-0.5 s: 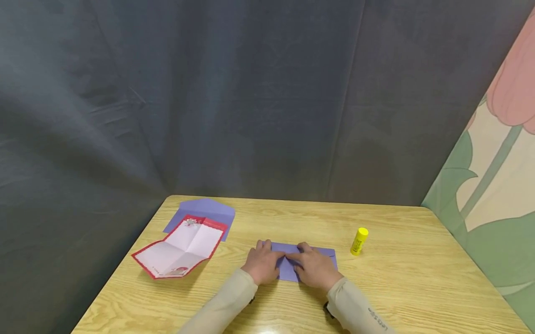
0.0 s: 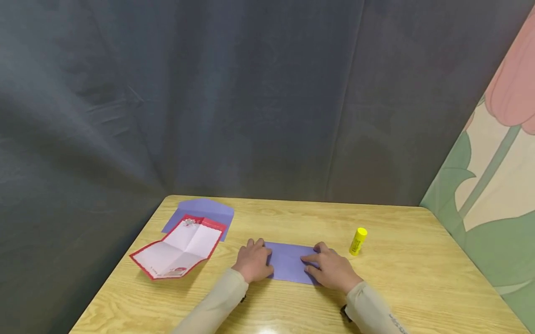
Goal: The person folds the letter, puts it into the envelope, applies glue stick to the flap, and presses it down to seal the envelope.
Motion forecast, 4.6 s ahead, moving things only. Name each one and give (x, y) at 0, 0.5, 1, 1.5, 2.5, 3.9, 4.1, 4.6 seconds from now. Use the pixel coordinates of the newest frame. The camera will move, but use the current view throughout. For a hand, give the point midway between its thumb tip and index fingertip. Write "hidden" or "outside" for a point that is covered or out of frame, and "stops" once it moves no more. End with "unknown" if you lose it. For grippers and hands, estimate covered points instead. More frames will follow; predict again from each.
purple envelope: (297, 263) (298, 263) (298, 264) (298, 264) (298, 264) (299, 256) (301, 249) (307, 230)
left hand: (277, 260) (275, 262) (274, 264) (290, 267) (275, 261) (272, 262) (274, 264) (274, 271)
right hand: (310, 265) (331, 261) (333, 263) (301, 266) (331, 264) (300, 282) (303, 272) (309, 247)

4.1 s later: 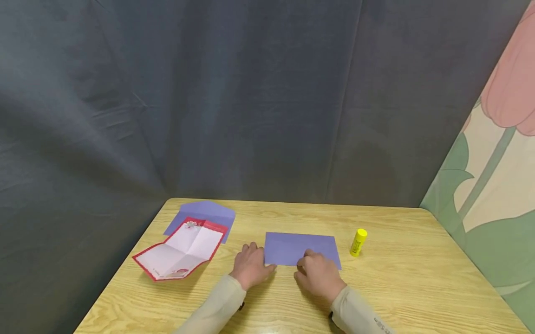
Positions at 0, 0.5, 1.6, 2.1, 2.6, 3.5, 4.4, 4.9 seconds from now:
purple envelope: (302, 250) (308, 230) (314, 223) stops
red-bordered letter paper: (185, 253) (185, 253) (187, 252) (186, 253) (186, 255) (198, 256) (271, 248) (288, 244)
left hand: (275, 266) (275, 271) (190, 232) (178, 238) (177, 241) (186, 244) (251, 238) (265, 237)
right hand: (304, 273) (310, 248) (317, 247) (318, 249) (318, 250) (317, 252) (305, 246) (323, 241)

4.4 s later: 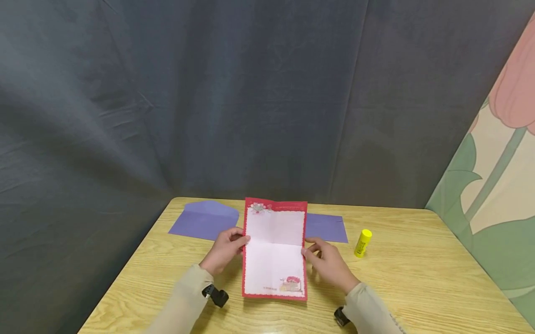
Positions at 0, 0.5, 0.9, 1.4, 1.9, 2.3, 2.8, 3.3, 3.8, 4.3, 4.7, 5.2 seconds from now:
red-bordered letter paper: (275, 248) (292, 244) (296, 251) (297, 268) (298, 268) (288, 274) (291, 276) (296, 276) (295, 267) (295, 265) (298, 273) (289, 263)
left hand: (255, 237) (269, 237) (271, 241) (271, 245) (278, 245) (284, 248) (289, 251) (290, 252) (287, 247) (287, 245) (293, 249) (282, 241)
right hand: (309, 246) (327, 242) (330, 241) (330, 243) (320, 245) (310, 253) (310, 251) (310, 250) (310, 247) (307, 248) (306, 253) (309, 260)

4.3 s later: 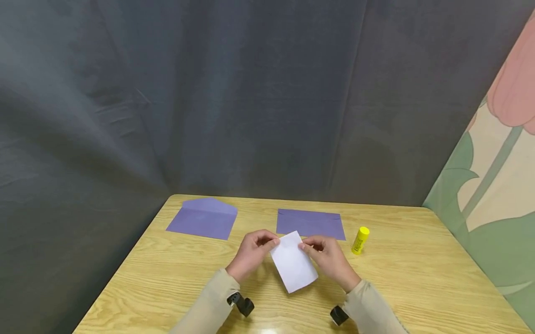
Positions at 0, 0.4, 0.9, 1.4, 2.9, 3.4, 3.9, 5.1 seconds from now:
purple envelope: (203, 220) (203, 220) (203, 220) (203, 220) (262, 262) (275, 268) (282, 273) (292, 275)
red-bordered letter paper: (293, 263) (296, 270) (287, 260) (291, 262) (301, 256) (301, 258) (300, 246) (291, 249)
left hand: (285, 242) (291, 246) (280, 238) (273, 243) (283, 292) (267, 264) (271, 272) (277, 270)
right hand: (305, 246) (304, 251) (308, 257) (309, 254) (322, 253) (322, 256) (322, 250) (310, 249)

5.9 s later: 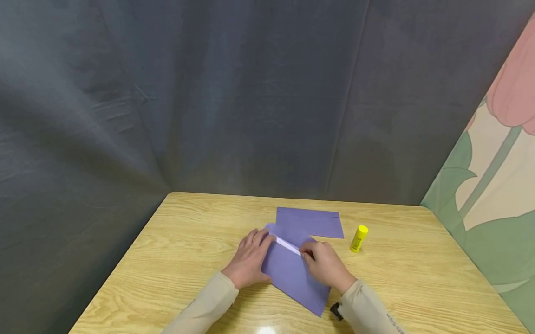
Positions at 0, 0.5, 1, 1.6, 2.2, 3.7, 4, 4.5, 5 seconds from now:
purple envelope: (293, 270) (295, 242) (293, 241) (297, 244) (297, 248) (299, 263) (302, 262) (305, 263) (307, 263)
red-bordered letter paper: (288, 246) (303, 224) hidden hidden hidden hidden hidden hidden hidden
left hand: (280, 258) (278, 242) (274, 242) (279, 245) (279, 249) (279, 266) (281, 269) (284, 268) (285, 271)
right hand: (307, 254) (316, 239) (308, 246) (315, 237) (315, 237) (326, 244) (361, 226) (374, 232) (364, 239)

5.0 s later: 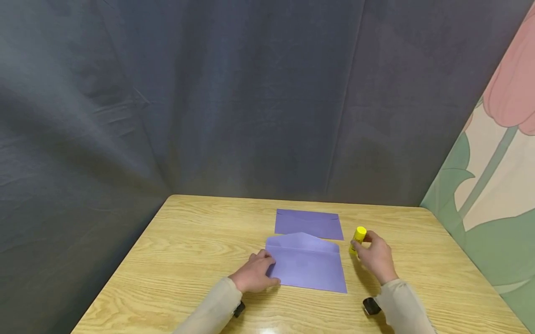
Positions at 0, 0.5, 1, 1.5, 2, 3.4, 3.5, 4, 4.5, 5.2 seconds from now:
yellow glue stick: (357, 242) (336, 244) (301, 262) (292, 261) (291, 262) (305, 246) (301, 245) (279, 240) (274, 246) (294, 250)
yellow glue stick cap: (361, 231) (336, 226) (291, 242) (283, 240) (280, 240) (242, 251) stops
left hand: (284, 272) (291, 269) (299, 241) (294, 241) (291, 243) (270, 260) (281, 273) (290, 295) stops
right hand: (363, 240) (340, 238) (299, 254) (291, 259) (292, 262) (305, 248) (302, 247) (282, 244) (277, 249) (295, 253)

